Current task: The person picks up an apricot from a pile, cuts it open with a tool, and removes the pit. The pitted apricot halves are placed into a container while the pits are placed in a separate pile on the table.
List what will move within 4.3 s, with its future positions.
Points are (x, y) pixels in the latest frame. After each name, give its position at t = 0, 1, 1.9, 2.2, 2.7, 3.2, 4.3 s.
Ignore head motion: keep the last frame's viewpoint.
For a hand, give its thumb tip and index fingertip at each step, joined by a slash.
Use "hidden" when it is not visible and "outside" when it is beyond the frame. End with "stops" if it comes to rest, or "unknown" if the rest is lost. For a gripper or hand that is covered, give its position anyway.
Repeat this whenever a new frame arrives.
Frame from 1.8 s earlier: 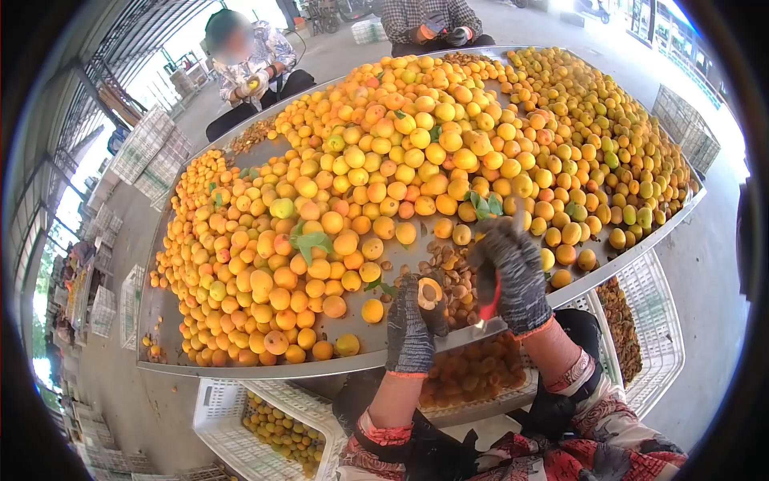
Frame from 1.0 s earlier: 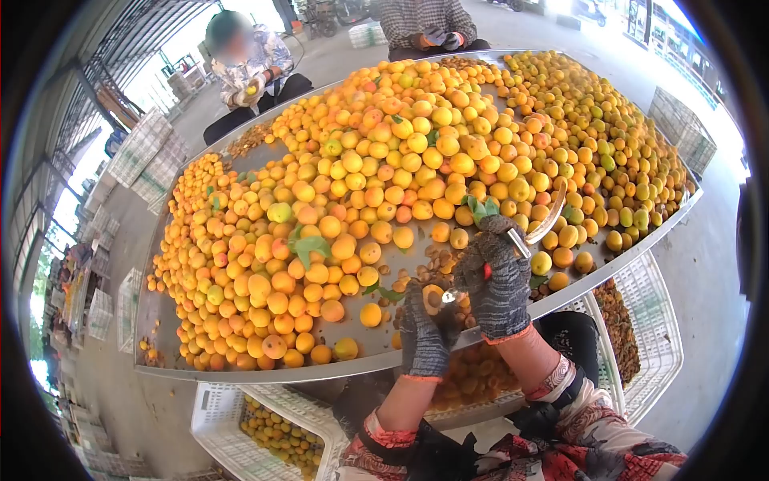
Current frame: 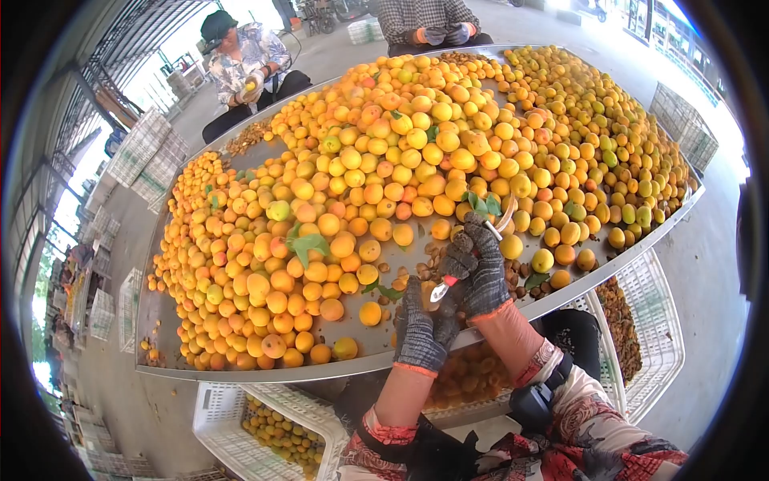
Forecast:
curved pitting knife with red handle: (481, 244) (450, 296) (448, 295) (487, 253) (425, 225) (411, 261) (426, 299)
yellow-orange apricot: (401, 236) (401, 236) (401, 236) (401, 236) (401, 236) (390, 271) (399, 303)
left hand: (410, 279)/(429, 275) (419, 280)/(433, 288) (431, 288)/(435, 286) (467, 316)/(469, 301) (490, 370)/(492, 344) (374, 296)/(380, 286) (393, 319)/(393, 285)
right hand: (475, 224)/(471, 216) (447, 325)/(432, 284) (449, 315)/(445, 296) (473, 265)/(467, 251) (418, 243)/(421, 226) (405, 284)/(392, 245) (444, 327)/(434, 305)

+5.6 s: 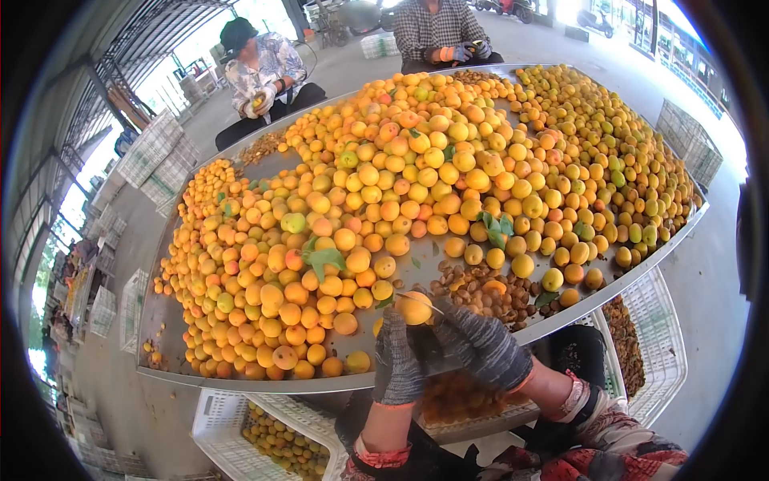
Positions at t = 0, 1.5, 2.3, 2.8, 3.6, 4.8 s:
left hand: (396, 311)/(412, 299) (394, 308)/(406, 300) (416, 315)/(404, 300) (428, 318)/(420, 302) (425, 318)/(424, 307) (431, 314)/(423, 301)
right hand: (446, 341)/(440, 308) (430, 346)/(425, 317) (437, 344)/(428, 315) (454, 341)/(441, 317) (464, 339)/(449, 313) (456, 351)/(433, 332)

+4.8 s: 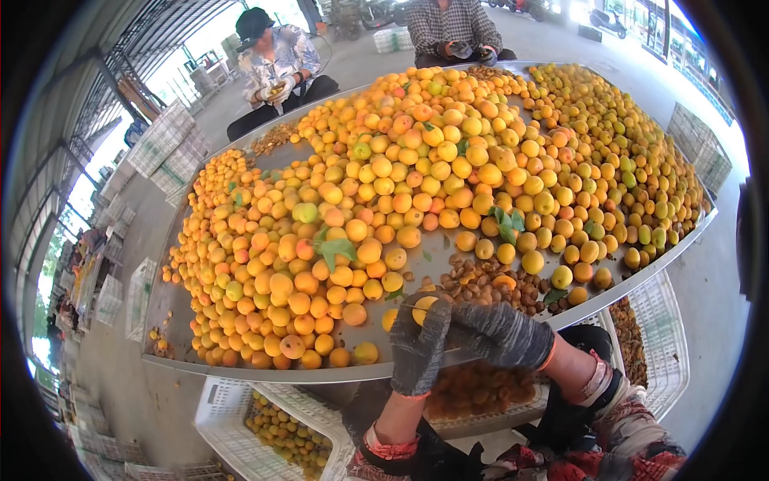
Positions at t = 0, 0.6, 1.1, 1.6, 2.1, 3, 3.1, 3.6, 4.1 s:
curved pitting knife with red handle: (447, 313) (450, 317) (450, 314) (451, 310) (452, 308) (439, 311) (440, 307) (452, 314) (464, 312)
left hand: (442, 306)/(434, 292) (430, 308)/(426, 293) (434, 311)/(435, 303) (422, 299)/(436, 292) (435, 303)/(436, 300) (426, 298)/(426, 300) (434, 300)/(427, 300) (448, 317)/(440, 296) (436, 300)/(435, 288)
right hand: (466, 344)/(443, 324) (460, 342)/(449, 316) (463, 341)/(449, 314) (464, 335)/(454, 312) (461, 336)/(453, 314) (453, 341)/(442, 312) (446, 344)/(435, 313) (472, 349)/(455, 326) (483, 341)/(471, 323)

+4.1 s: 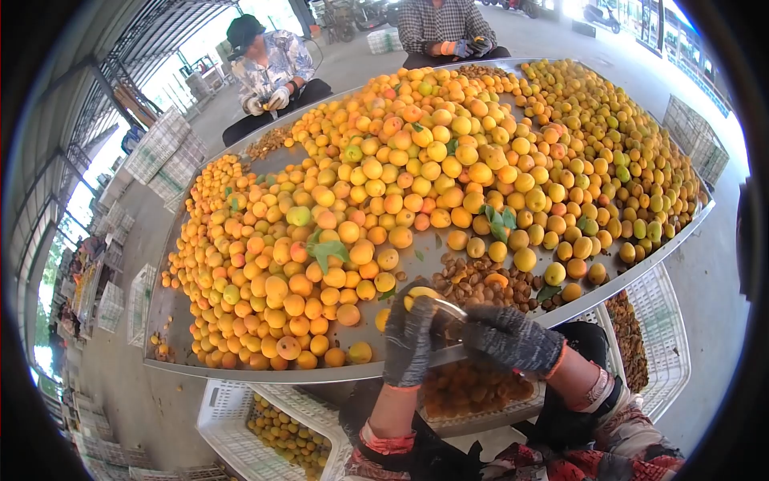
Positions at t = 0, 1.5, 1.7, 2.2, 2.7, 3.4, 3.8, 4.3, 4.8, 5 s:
curved pitting knife with red handle: (452, 310) (495, 287) (509, 291) (483, 296) (537, 245) (501, 259) (481, 233) (480, 224) (464, 276) (460, 307)
yellow-orange apricot: (421, 299) (468, 289) (483, 295) (449, 302) (432, 304) (449, 313) (451, 315) (455, 316) (450, 317) (448, 317)
apricot half: hidden (436, 316) (469, 349) hidden hidden hidden hidden hidden hidden hidden
left hand: (423, 300)/(423, 287) (443, 323)/(428, 306) (473, 357)/(473, 333) (449, 311)/(444, 291) (423, 302)/(431, 289) (458, 324)/(438, 297) (459, 319)/(441, 292) (457, 314)/(444, 295) (459, 313)/(444, 286) (469, 304)/(458, 290)
right hand: (471, 339)/(459, 321) (485, 299)/(476, 292) (500, 306)/(488, 301) (470, 317)/(463, 287) (523, 247)/(512, 220) (485, 255)/(473, 232) (472, 240)/(454, 218) (468, 228)/(457, 212) (429, 283)/(428, 253) (428, 307)/(429, 284)

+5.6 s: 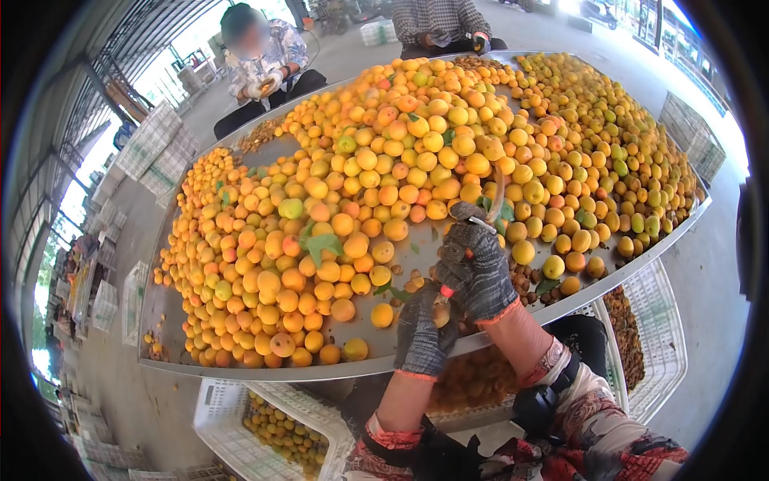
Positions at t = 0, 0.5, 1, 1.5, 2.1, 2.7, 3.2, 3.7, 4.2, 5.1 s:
curved pitting knife with red handle: (481, 228) (495, 234) (434, 296) (466, 269) (492, 268) (460, 305) (498, 261) (451, 233) (449, 246) (439, 304)
yellow-orange apricot: (440, 313) (425, 295) (431, 302) (434, 298) (459, 321) hidden hidden hidden hidden hidden
orange apricot: (454, 232) (454, 232) (454, 232) (454, 232) (454, 232) (454, 232) (454, 232) (449, 230) (425, 256) (407, 293)
left hand: (434, 295)/(435, 288) (405, 279)/(421, 276) (410, 279)/(426, 279) (415, 284)/(429, 280) (448, 308)/(459, 305) (446, 322)/(447, 300) (494, 370)/(500, 344) (476, 343)/(480, 321) (420, 294)/(418, 277) (401, 306)/(396, 277)
right hand: (476, 227)/(462, 216) (454, 246)/(453, 225) (436, 316)/(429, 287) (451, 273)/(448, 265) (484, 289)/(483, 275) (465, 329)/(464, 302) (488, 271)/(487, 257) (458, 241)/(452, 219) (438, 272)/(432, 245) (451, 339)/(447, 314)

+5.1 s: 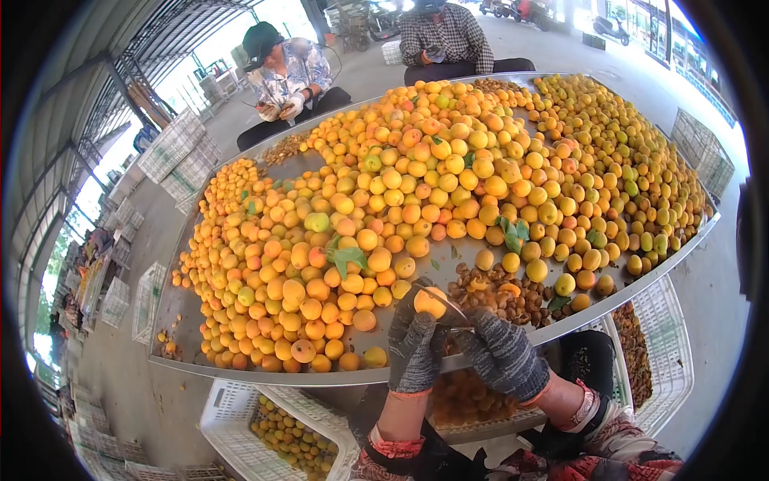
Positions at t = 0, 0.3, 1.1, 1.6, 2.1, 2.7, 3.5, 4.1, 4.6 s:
curved pitting knife with red handle: (459, 313) (458, 312) (452, 311) (445, 314) (445, 320) (478, 306) (500, 294) (479, 301) (502, 286)
orange apricot: (430, 303) (432, 303) (439, 305) (427, 303) (422, 302) (474, 322) (474, 314) (469, 321) (463, 316)
left hand: (425, 314)/(420, 288) (433, 317)/(423, 294) (434, 312)/(437, 297) (423, 306)/(426, 294) (409, 298)/(427, 290) (462, 328)/(461, 307) (451, 330)/(456, 307) (462, 332)/(457, 307) (447, 310)/(458, 302)
right hand: (469, 345)/(466, 323) (458, 348)/(457, 328) (458, 341)/(457, 305) (451, 348)/(448, 321) (459, 345)/(452, 329) (479, 340)/(476, 305) (490, 313)/(485, 298) (472, 323)/(471, 295) (496, 293)/(489, 276)

